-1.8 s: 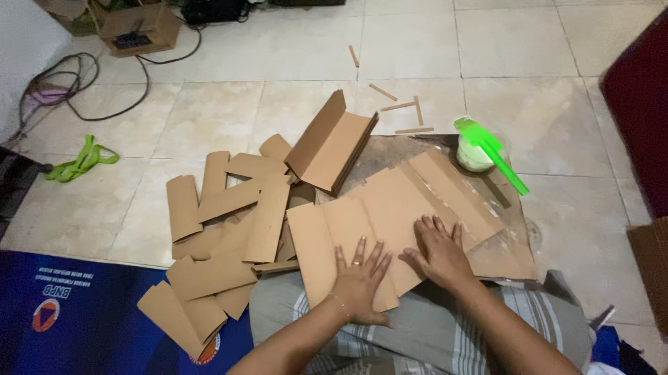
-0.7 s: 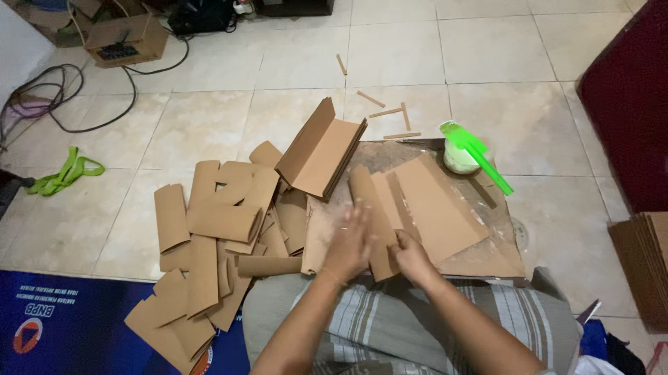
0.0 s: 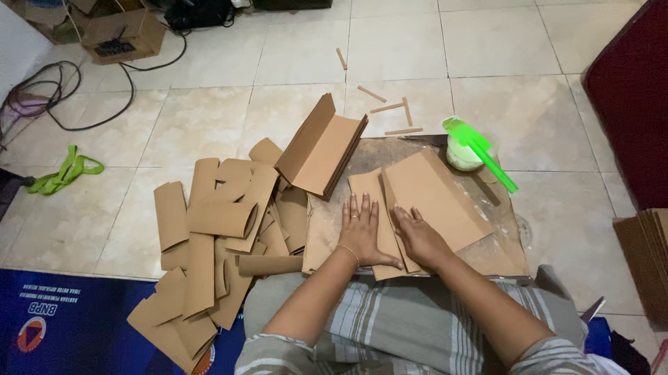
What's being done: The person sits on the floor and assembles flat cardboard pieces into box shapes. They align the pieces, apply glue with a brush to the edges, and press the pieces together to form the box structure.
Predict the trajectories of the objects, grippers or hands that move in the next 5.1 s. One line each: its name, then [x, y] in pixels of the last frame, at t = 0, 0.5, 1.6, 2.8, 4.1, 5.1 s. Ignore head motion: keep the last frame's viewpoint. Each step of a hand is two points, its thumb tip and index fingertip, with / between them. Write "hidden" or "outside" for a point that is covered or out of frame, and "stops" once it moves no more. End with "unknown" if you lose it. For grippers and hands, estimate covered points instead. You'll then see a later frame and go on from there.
brown cardboard sleeve: [380, 224] [384, 230] [400, 222] [269, 258] [268, 244] [268, 244]
brown cardboard sleeve: [436, 200] [436, 200] [436, 200] [376, 220] [388, 216] [396, 213]
left hand: [400, 268]/[372, 200] [397, 255]/[395, 195] [381, 179]/[382, 166] [361, 261]/[346, 239] [410, 262]/[379, 194] [377, 165]/[377, 150]
right hand: [399, 229]/[395, 208] [399, 242]/[388, 216] [421, 286]/[423, 255] [385, 255]/[413, 212] [408, 223]/[404, 200] [424, 247]/[418, 229]

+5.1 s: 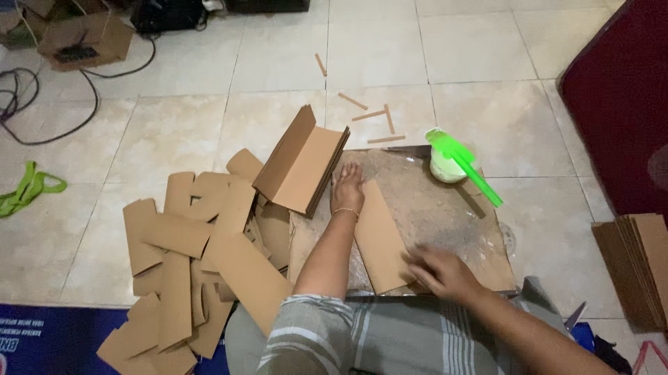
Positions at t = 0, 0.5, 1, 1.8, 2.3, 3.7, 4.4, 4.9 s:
brown cardboard sleeve: [381, 236] [379, 238] [380, 236] [378, 249] [266, 300] [229, 335] stops
left hand: [360, 181]/[360, 166] [366, 183]/[358, 165] [362, 181]/[353, 161] [374, 205]/[377, 193] [326, 325]/[312, 283] [282, 191]/[255, 175] [276, 185]/[276, 179] [256, 189]/[252, 186]
right hand: [411, 272]/[404, 252] [388, 277]/[388, 241] [371, 215]/[373, 194] [429, 300]/[429, 280] [416, 278]/[414, 273] [405, 264]/[407, 254] [401, 264]/[403, 253] [399, 258]/[400, 247]

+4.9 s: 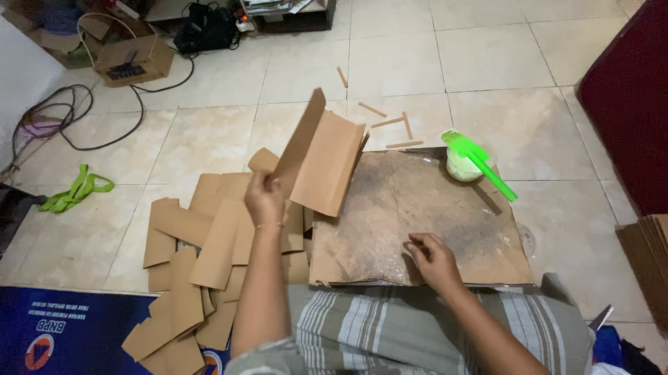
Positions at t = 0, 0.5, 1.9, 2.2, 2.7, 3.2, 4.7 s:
bunch of creased cardboard sheets: [322, 159] [400, 208] [411, 226] stops
left hand: [276, 179]/[273, 177] [346, 255]/[342, 252] [341, 213]/[334, 200] [338, 203]/[336, 201] [340, 200]/[332, 194] [338, 196]/[332, 193] [338, 202]/[336, 202]
right hand: [410, 247]/[411, 237] [423, 219]/[428, 203] [437, 241]/[446, 235] [430, 242]/[437, 239] [431, 226]/[434, 230] [433, 227]/[434, 225] [441, 229]/[442, 226]

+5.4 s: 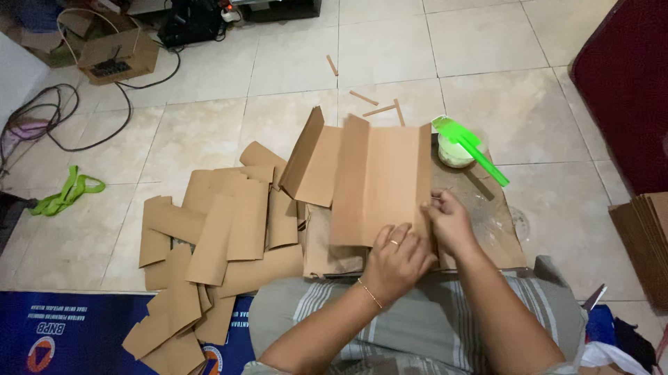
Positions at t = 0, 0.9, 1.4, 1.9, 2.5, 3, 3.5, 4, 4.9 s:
bunch of creased cardboard sheets: [402, 224] [395, 196] [401, 204] [401, 282] [391, 221] [382, 220] [390, 269] [398, 227] [408, 225]
left hand: [433, 262]/[423, 238] [363, 232]/[355, 206] [380, 231]/[368, 215] [377, 280]/[389, 268] [366, 240]/[351, 221] [347, 226]/[350, 218] [365, 255]/[374, 241] [356, 235]/[351, 226] [369, 237]/[362, 233]
right hand: [422, 206]/[423, 198] [427, 216]/[434, 201] [438, 224]/[437, 208] [429, 288]/[411, 274] [437, 231]/[436, 215] [446, 239]/[437, 230] [411, 280]/[398, 262] [435, 221]/[436, 217] [450, 215]/[456, 206]

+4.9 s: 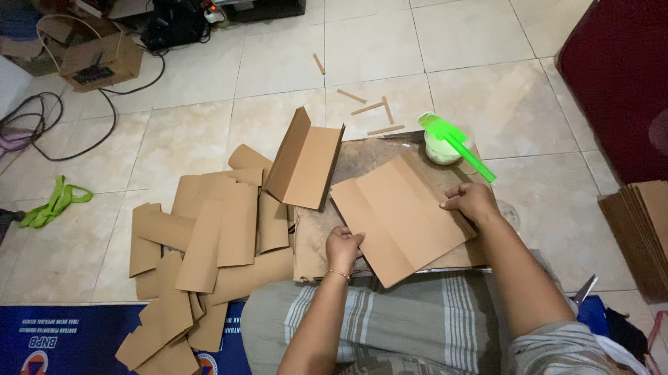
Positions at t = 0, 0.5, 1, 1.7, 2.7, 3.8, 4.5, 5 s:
left hand: [362, 233]/[355, 229] [360, 235]/[353, 231] [361, 234]/[353, 230] [358, 236]/[349, 232] [355, 238]/[347, 234] stops

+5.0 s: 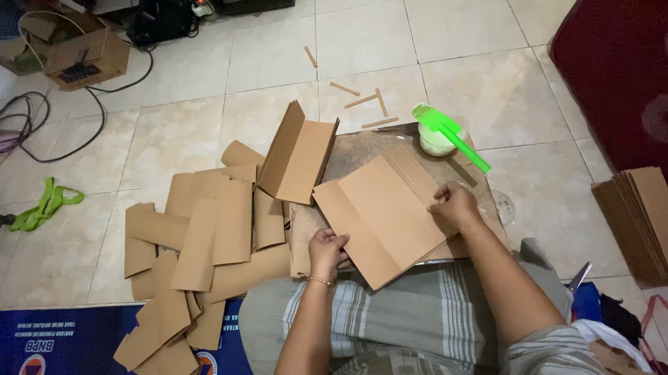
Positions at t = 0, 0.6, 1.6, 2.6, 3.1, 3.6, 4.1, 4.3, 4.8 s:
left hand: [346, 235]/[340, 232] [345, 237]/[339, 233] [343, 238]/[333, 235] [341, 242]/[335, 242] [340, 244]/[334, 242] [338, 245]/[333, 242] stops
right hand: [430, 211]/[439, 199] [431, 210]/[436, 200] [427, 211]/[433, 200] [428, 217]/[431, 205] [428, 218]/[432, 205] [424, 222]/[434, 205] [423, 220]/[432, 205] stops

